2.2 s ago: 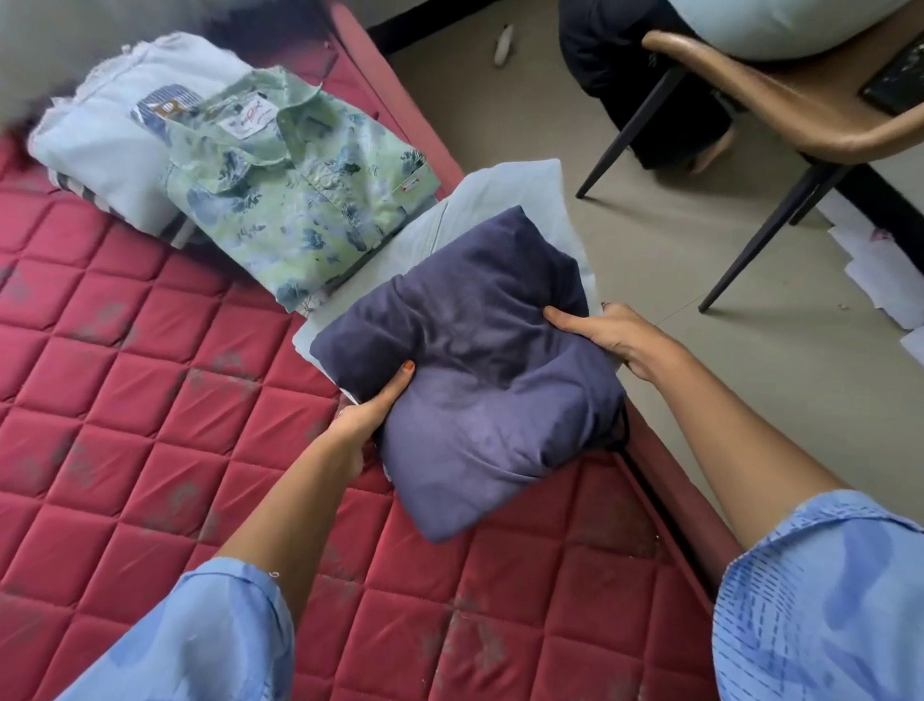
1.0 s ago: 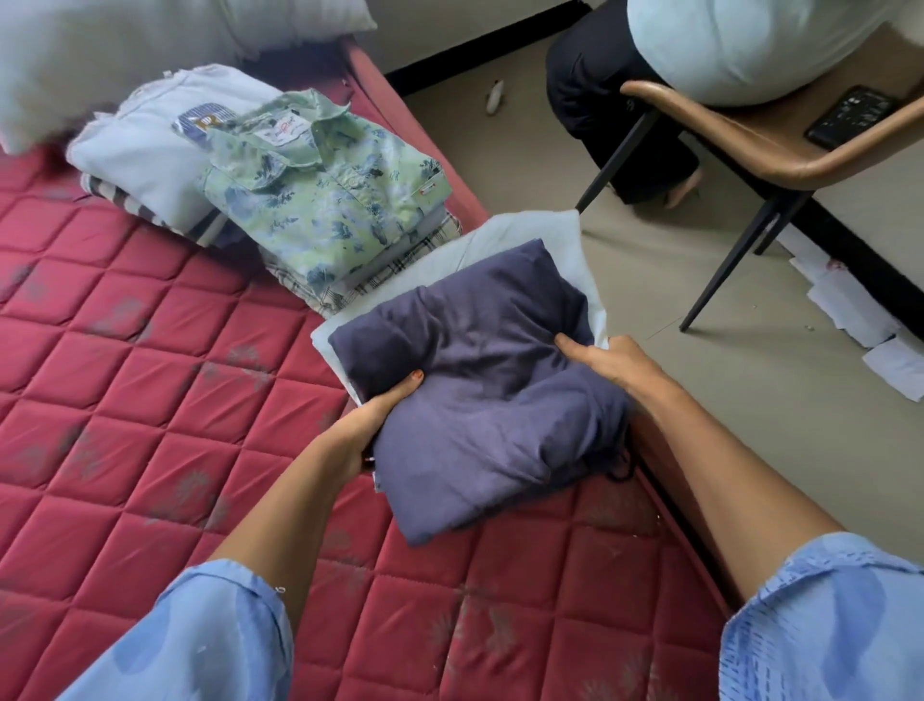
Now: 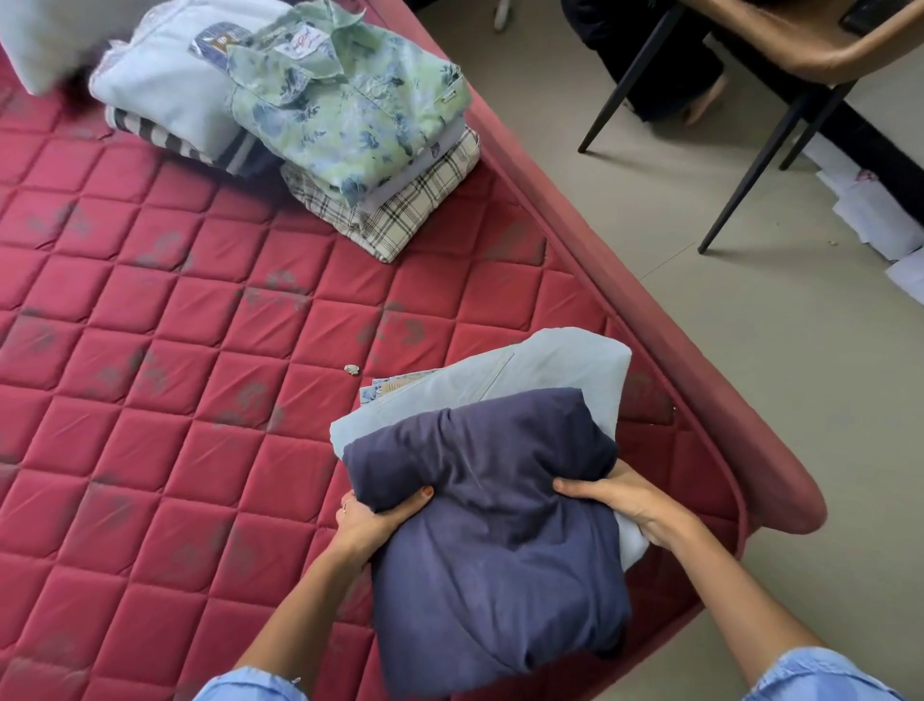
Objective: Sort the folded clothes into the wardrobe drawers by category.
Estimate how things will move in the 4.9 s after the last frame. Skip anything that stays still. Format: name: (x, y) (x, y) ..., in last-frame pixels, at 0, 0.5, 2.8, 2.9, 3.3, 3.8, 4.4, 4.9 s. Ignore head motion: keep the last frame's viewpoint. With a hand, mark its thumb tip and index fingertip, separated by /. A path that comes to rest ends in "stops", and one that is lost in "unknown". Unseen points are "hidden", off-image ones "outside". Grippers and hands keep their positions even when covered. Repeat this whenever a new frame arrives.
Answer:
stack of folded trousers, navy pair on top: (488, 509) (489, 505) hidden outside outside outside hidden hidden
left hand: (428, 491)/(384, 469) (433, 488)/(415, 461) unknown

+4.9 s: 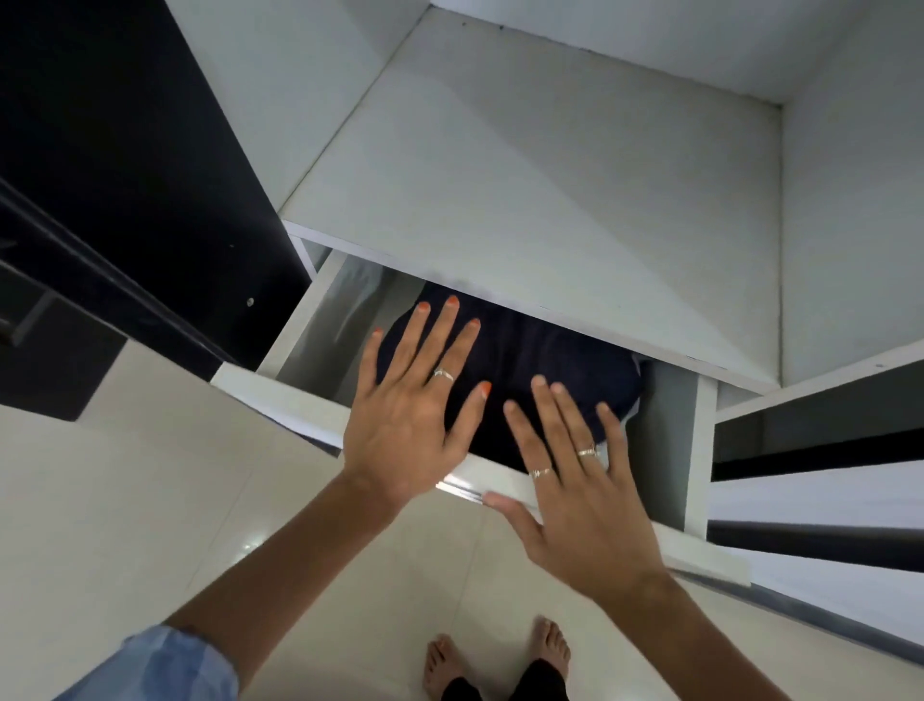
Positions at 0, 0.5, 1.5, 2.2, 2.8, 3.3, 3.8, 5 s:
white drawer with metal handle: (469, 477) (502, 360) (498, 357) (498, 357) (498, 357) (498, 357) (498, 357) hidden
white drawer with metal handle: hidden (481, 405) (481, 405) (481, 405) (481, 406) (474, 424) (434, 552) (383, 635)
left hand: (476, 384)/(465, 326) (500, 339)/(499, 259) (459, 421)/(426, 355) (465, 413)/(436, 372) (471, 417)/(452, 369) (450, 456)/(441, 416) (417, 552)/(395, 532) outside
right hand: (494, 486)/(521, 399) (538, 353)/(580, 290) (491, 494)/(480, 458) (472, 452)/(469, 403) (471, 418)/(465, 423) (462, 449)/(452, 446) (430, 592)/(412, 571) outside

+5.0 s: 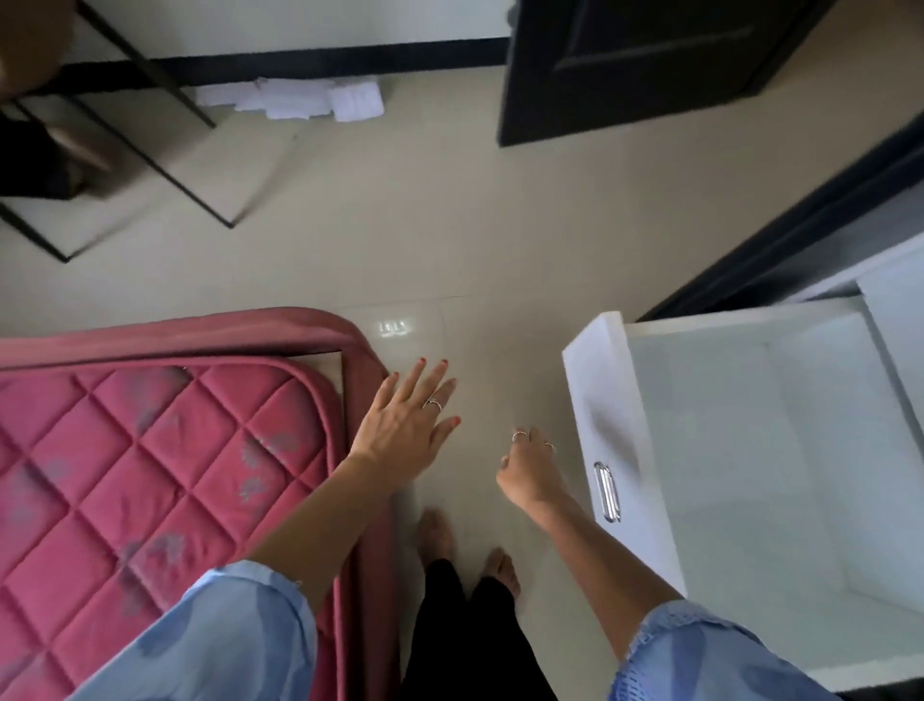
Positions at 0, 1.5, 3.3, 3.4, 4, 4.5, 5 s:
stack of folded shirts, green floral one on top: hidden outside outside outside outside outside (148, 421)
left hand: (453, 419)/(442, 391) outside unknown
right hand: (511, 459)/(518, 435) outside (57, 446)/(84, 446) outside (20, 495)/(22, 489) (50, 497)/(49, 497) (241, 386)/(245, 380)

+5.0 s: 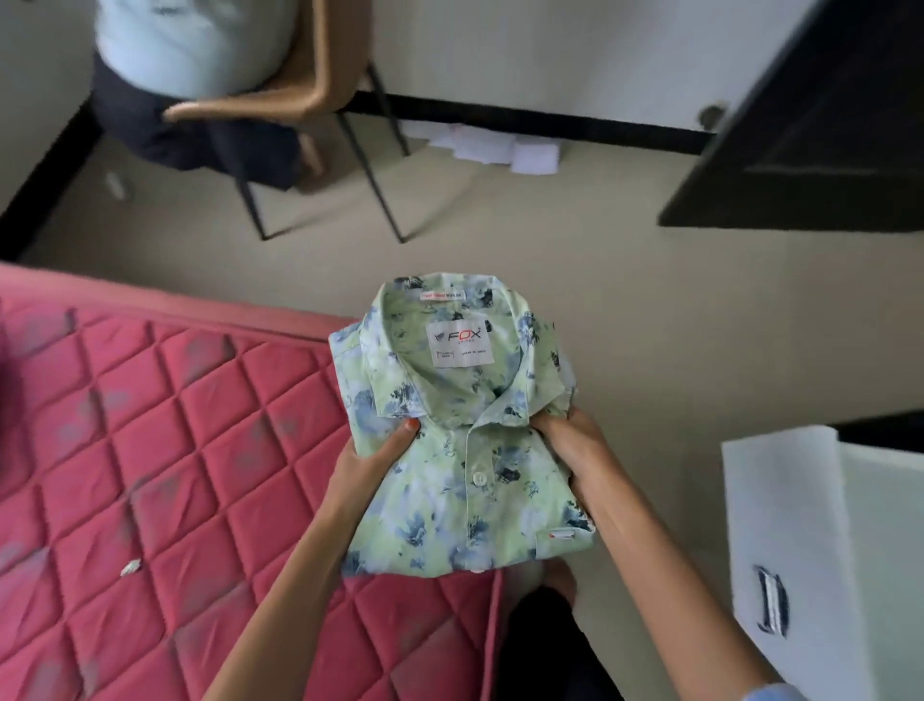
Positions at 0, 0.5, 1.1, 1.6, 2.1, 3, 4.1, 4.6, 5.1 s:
stack of folded shirts, green floral one on top: (459, 431) outside outside outside outside outside hidden hidden hidden
white drawer with metal handle: (794, 578) (794, 578) (794, 578) (794, 578) (868, 621) outside outside stops
left hand: (426, 418)/(416, 419) outside/(918, 479) outside outside/(900, 539) (885, 545)/(844, 473) outside outside (869, 592)/(848, 560) (800, 560)/(798, 539)
right hand: (513, 415)/(517, 411) outside outside outside (813, 685)/(820, 623) outside outside (855, 643)/(882, 624) (813, 596)/(853, 588)

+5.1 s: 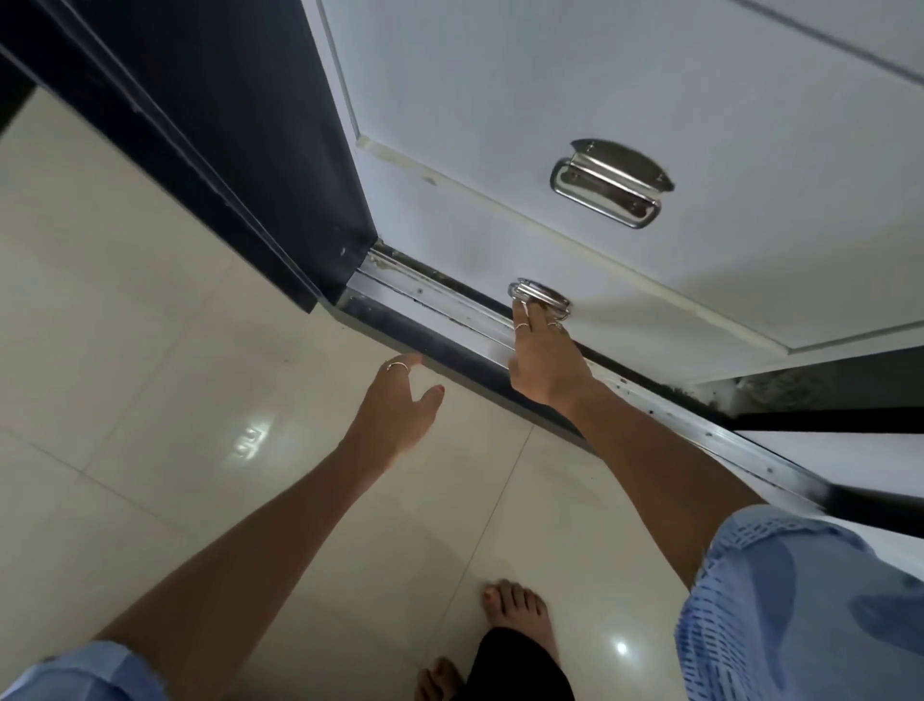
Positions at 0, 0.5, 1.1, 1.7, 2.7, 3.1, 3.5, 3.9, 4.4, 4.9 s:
white drawer with metal handle: (540, 298) (539, 291) (449, 510) (400, 604) hidden hidden hidden hidden hidden hidden
left hand: (442, 381)/(423, 349) (535, 326)/(510, 241) (454, 520)/(442, 452) (408, 562)/(402, 515) outside unknown
right hand: (514, 356)/(520, 298) (517, 334)/(521, 299) (441, 585)/(432, 530) (459, 628)/(492, 552) outside unknown

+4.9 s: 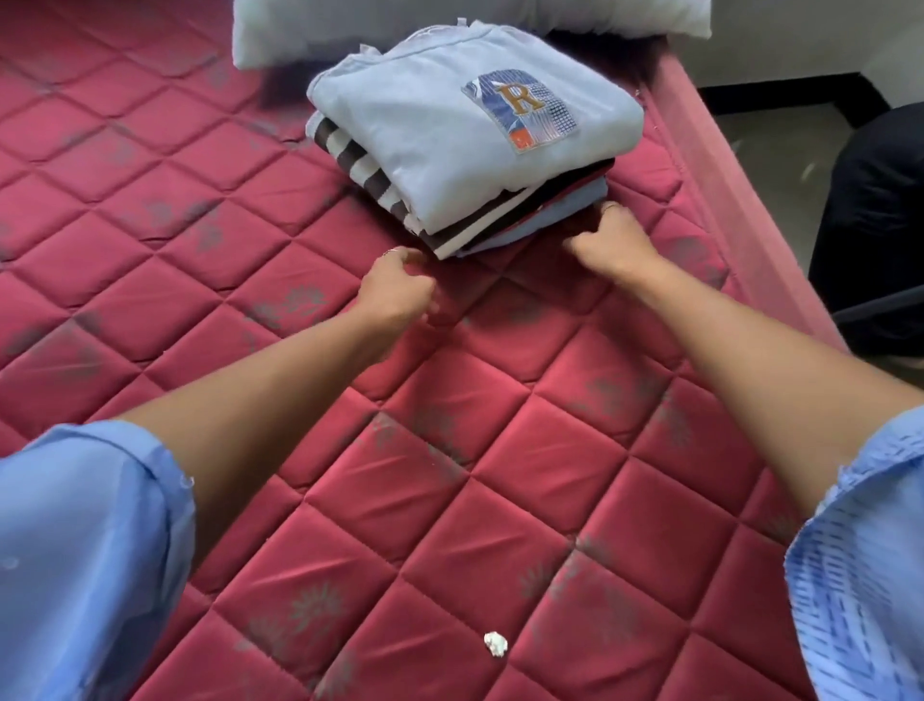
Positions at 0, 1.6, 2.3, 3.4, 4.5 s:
stack of folded T-shirts, white R-print one on top: (474, 133) outside outside hidden hidden
left hand: (426, 288)/(429, 256) outside outside unknown
right hand: (568, 244)/(579, 226) outside outside unknown

